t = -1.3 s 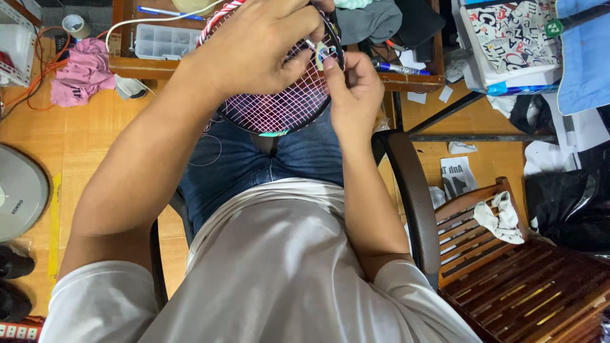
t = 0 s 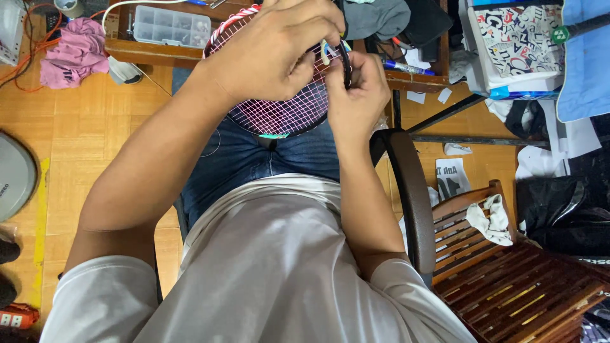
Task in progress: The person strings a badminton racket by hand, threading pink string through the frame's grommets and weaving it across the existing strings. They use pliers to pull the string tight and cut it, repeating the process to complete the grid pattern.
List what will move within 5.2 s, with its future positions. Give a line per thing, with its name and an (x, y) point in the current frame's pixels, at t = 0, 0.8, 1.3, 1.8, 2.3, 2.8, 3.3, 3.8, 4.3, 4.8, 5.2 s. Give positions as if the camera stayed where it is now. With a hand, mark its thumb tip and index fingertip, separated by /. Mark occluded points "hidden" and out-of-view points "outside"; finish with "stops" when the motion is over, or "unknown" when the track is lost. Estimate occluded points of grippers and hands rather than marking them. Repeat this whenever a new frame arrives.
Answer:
badminton racket: (276, 86) (277, 85) (275, 89) (274, 92) (274, 94) (273, 95) (279, 97) (276, 97) (279, 99) stops
loose pink string: (324, 59) (324, 134) (325, 130) (328, 144) (326, 143) (326, 144) (330, 154) stops
left hand: (300, 59)/(322, 46) (311, 55)/(306, 49) (293, 47)/(304, 41) (308, 66)/(301, 60) (311, 71)/(307, 57) (307, 60)/(302, 58) (299, 62)/(301, 49) (311, 70)/(306, 56) (300, 59)/(292, 52) (291, 67)/(295, 46) (303, 63)/(302, 53)
right hand: (335, 60)/(340, 61) (330, 64)/(329, 65) (330, 62)/(331, 59) (323, 62)/(323, 64) (326, 61)/(323, 60) (320, 65)/(319, 64) (325, 60)/(331, 58) (323, 63)/(318, 62) (314, 59)/(316, 64) (313, 59)/(314, 55) (314, 60)/(312, 59)

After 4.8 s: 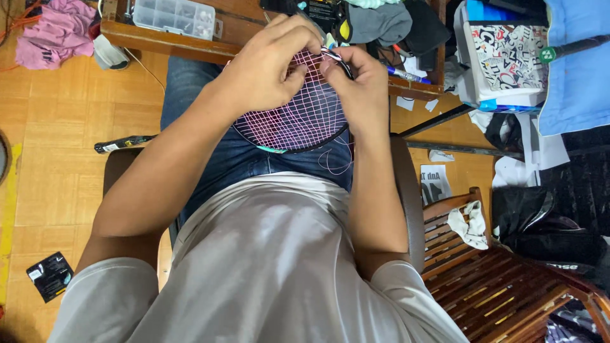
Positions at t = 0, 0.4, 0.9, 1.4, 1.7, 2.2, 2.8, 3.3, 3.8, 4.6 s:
loose pink string: (335, 157) (337, 158) (329, 156) (326, 153) (367, 128) (368, 132) (369, 135) (370, 132) (369, 132) (353, 74)
left hand: (304, 69)/(312, 50) (316, 66)/(316, 56) (305, 46)/(304, 41) (305, 46)/(304, 41) (299, 46)/(308, 29) (299, 53)/(312, 44) (304, 60)/(317, 41) (303, 62)/(311, 37) (304, 62)/(314, 26) (314, 44)/(312, 49)
right hand: (325, 62)/(326, 58) (325, 63)/(322, 62) (323, 60)/(329, 53) (316, 60)/(322, 55) (319, 72)/(323, 69) (322, 76)/(320, 84) (318, 76)/(314, 82) (318, 80)/(314, 83) (319, 72)/(317, 73) (326, 73)/(329, 70)

